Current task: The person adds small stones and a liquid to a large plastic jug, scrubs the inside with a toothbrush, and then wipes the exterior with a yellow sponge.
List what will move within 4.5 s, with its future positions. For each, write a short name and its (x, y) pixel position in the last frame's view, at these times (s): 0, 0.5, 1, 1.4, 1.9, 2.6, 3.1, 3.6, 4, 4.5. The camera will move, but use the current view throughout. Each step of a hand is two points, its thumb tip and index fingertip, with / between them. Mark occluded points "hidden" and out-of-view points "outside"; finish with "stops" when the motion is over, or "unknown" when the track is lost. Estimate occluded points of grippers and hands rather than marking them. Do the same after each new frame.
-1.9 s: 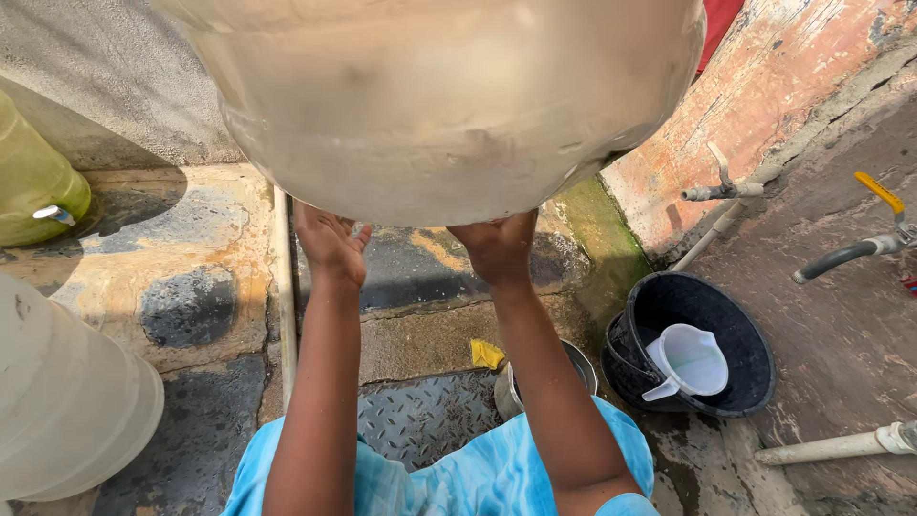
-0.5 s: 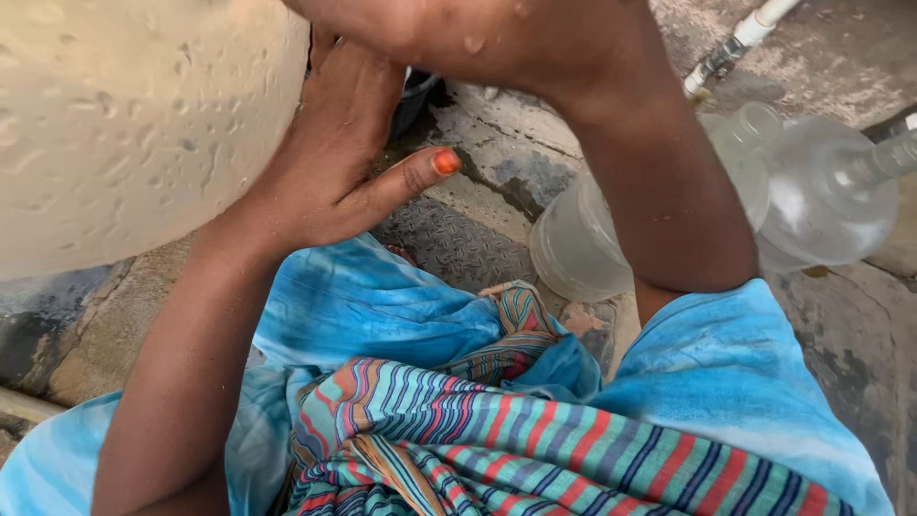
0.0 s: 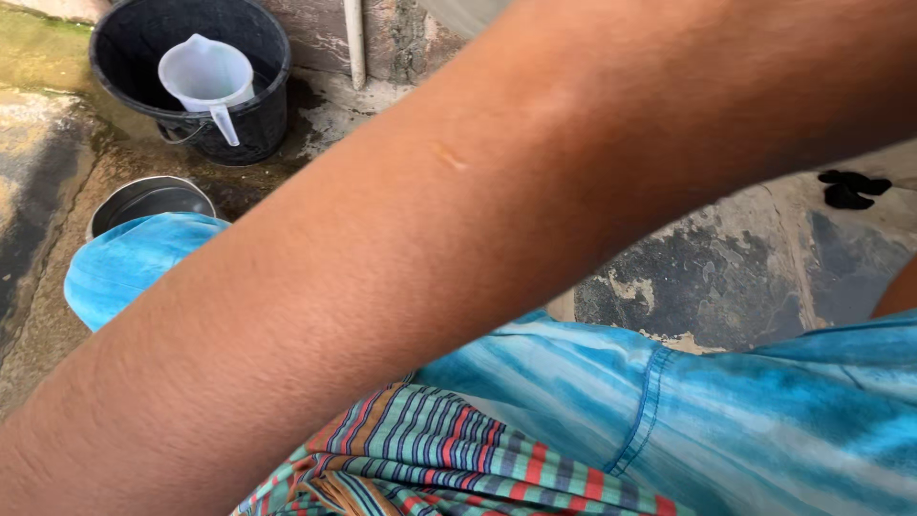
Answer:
wet clear plastic water jug: (587, 197) (818, 179) (632, 170) (562, 258) hidden hidden hidden hidden hidden hidden

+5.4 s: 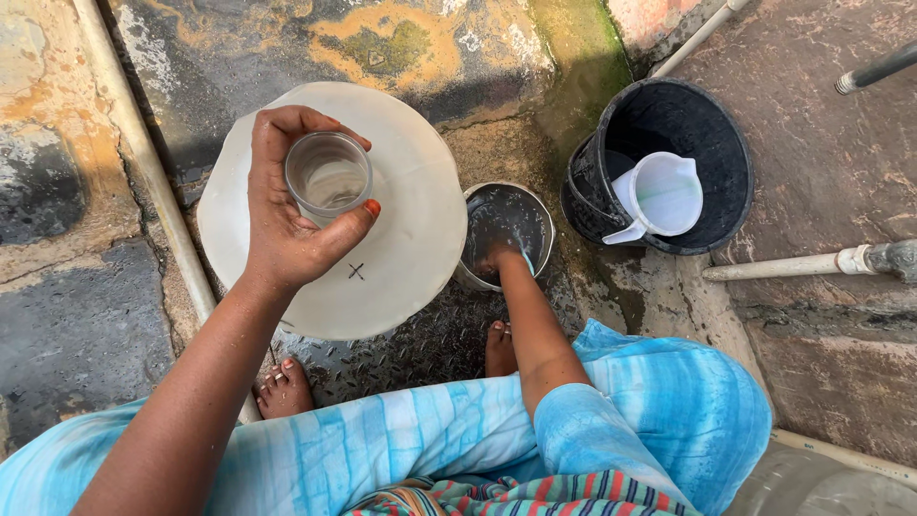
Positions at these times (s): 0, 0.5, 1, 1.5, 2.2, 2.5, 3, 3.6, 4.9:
large plastic jug with X mark: (332, 212) (331, 199) (331, 202) (332, 201) (331, 200) (329, 200) (328, 202) (354, 213) (389, 220)
handful of small dark stones: hidden (484, 239) (487, 230) (498, 226) (497, 231) (504, 227) (522, 221) (554, 210) (519, 139)
left hand: (365, 206)/(328, 136) (359, 183)/(322, 115) (359, 187)/(321, 119) (355, 183)/(318, 114) (355, 185)/(315, 114) (351, 181)/(312, 114) (346, 180)/(306, 112) (405, 202)/(374, 146) (479, 230)/(467, 164)
right hand: (472, 269)/(485, 240) (478, 226)/(471, 219) (502, 208)/(495, 208) (510, 202)/(503, 196) (512, 216)/(503, 205) (520, 213)/(515, 206) (546, 207)/(543, 198) (576, 198)/(579, 184) (556, 95)/(530, 82)

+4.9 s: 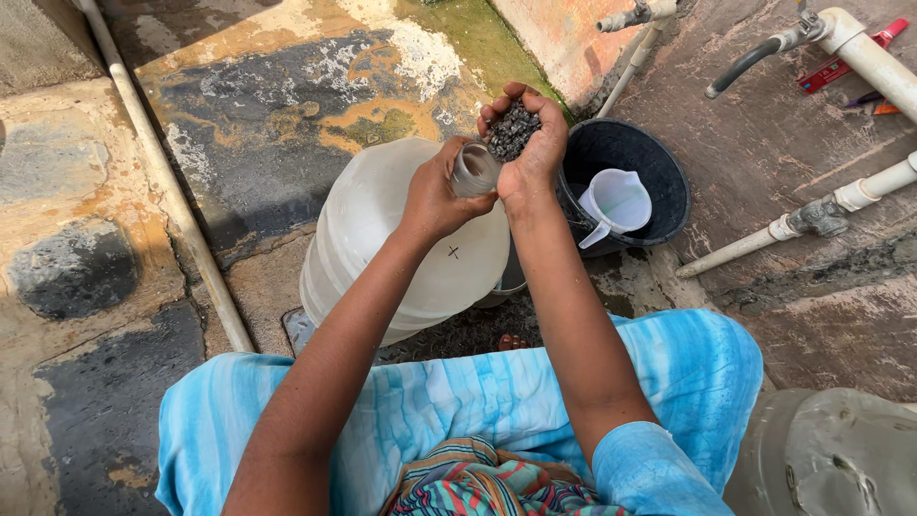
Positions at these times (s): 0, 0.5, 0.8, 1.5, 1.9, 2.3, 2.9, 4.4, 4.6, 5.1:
large plastic jug with X mark: (404, 241) (394, 240) (393, 240) (395, 242) (400, 240) (388, 216) (387, 192) (370, 208) (373, 208) (374, 220)
handful of small dark stones: (512, 130) (506, 137) (493, 151) hidden hidden hidden hidden hidden hidden hidden
left hand: (494, 198)/(478, 153) (492, 197)/(478, 151) (492, 196)/(476, 148) (494, 200)/(476, 150) (490, 208)/(466, 153) (444, 172)/(408, 126) (411, 165)/(373, 128) (403, 174)/(367, 129) (412, 174)/(378, 128) (424, 178)/(390, 129)
right hand: (531, 96)/(513, 91) (545, 90)/(507, 105) (542, 86)/(487, 90) (563, 86)/(490, 103) (566, 134)/(536, 151) (482, 230)/(478, 248) (470, 280)/(477, 282) (510, 220)/(508, 224) stops

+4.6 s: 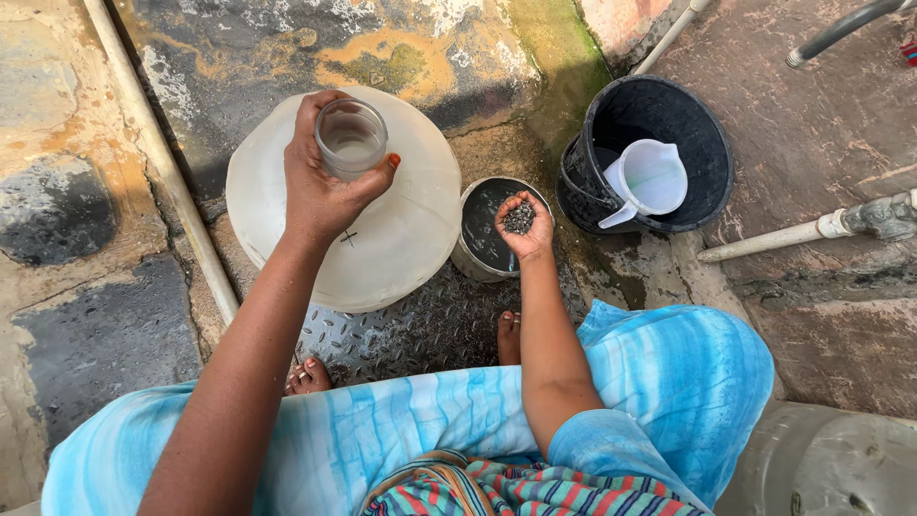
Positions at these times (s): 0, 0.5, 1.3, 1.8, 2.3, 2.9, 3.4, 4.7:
large plastic jug with X mark: (344, 201) (341, 222) (336, 227) (344, 231) (370, 247) (361, 255) (351, 254) (389, 250)
handful of small dark stones: (519, 218) (519, 223) (505, 234) (523, 221) (559, 147) (525, 139) (519, 133) hidden
left hand: (393, 159)/(351, 100) (407, 165)/(366, 102) (407, 168)/(366, 102) (423, 173)/(388, 111) (471, 201)/(456, 134) (489, 211)/(485, 149) (490, 201)/(482, 139) (496, 203)/(488, 138)
right hand: (524, 191)/(522, 196) (530, 194)/(523, 193) (495, 213)/(502, 199) (540, 199)/(532, 197) (582, 115)/(576, 106) (558, 93)/(536, 96) (587, 80)/(511, 82) (598, 66)/(537, 74)

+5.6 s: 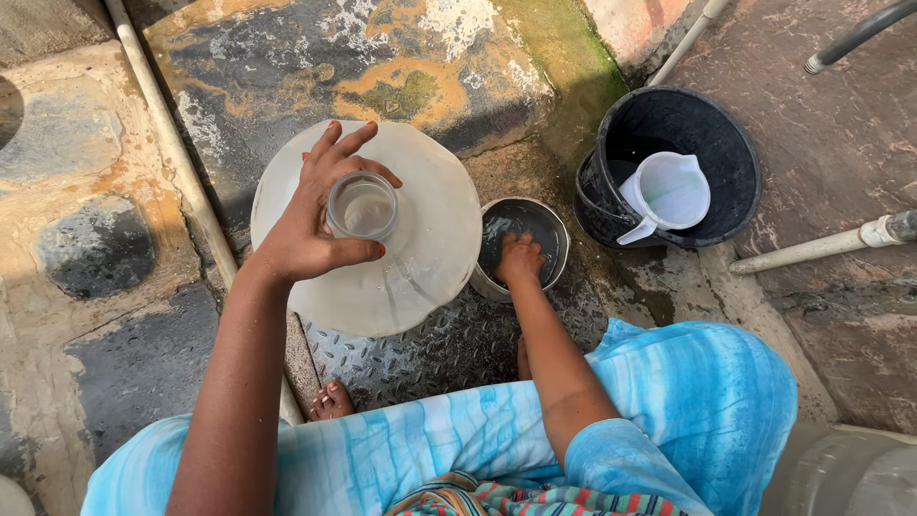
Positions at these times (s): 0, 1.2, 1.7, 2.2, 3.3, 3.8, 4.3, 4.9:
large plastic jug with X mark: (367, 229) (325, 306) (309, 297) (309, 297) (313, 280) (311, 282) (309, 283) (316, 276)
purple and teal toothbrush: hidden hidden (428, 172) (393, 157) (370, 196) (369, 210) (372, 205) (380, 185)
left hand: (374, 260)/(391, 186) (386, 237)/(389, 183) (382, 210)/(400, 201) (356, 190)/(376, 185) (275, 165)/(370, 165) (267, 168)/(370, 171) (256, 172)/(374, 173) (243, 182)/(368, 155)
right hand: (505, 270)/(511, 253) (374, 215)/(364, 207) (407, 131)/(394, 124) (384, 134)/(375, 116) (307, 171)/(335, 165) (282, 213)/(320, 204) (300, 189)/(314, 183) (324, 149)/(346, 169)

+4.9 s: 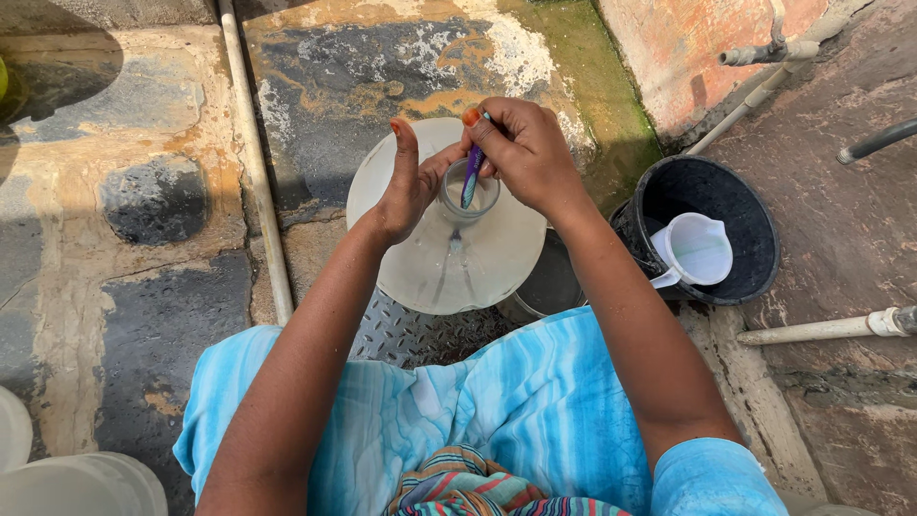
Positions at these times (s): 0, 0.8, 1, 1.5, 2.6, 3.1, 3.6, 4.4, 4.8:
purple and teal toothbrush: (471, 175) (490, 164) (529, 138) (534, 129) (478, 173) (483, 177) (491, 190) (469, 188) (478, 186)
left hand: (394, 134)/(476, 144) (483, 223)/(487, 160) (477, 221)/(484, 159) (474, 217)/(479, 155) (472, 217)/(481, 156) (471, 223)/(484, 160) (473, 229)/(489, 171) (474, 226)/(463, 141) (477, 234)/(483, 160)
right hand: (471, 119)/(477, 142) (505, 100)/(498, 127) (562, 93)/(542, 110) (583, 73)/(558, 93) (491, 125)/(493, 135) (488, 129)/(495, 147) (485, 144)/(498, 155) (472, 156)/(474, 157) (477, 155)/(468, 145)

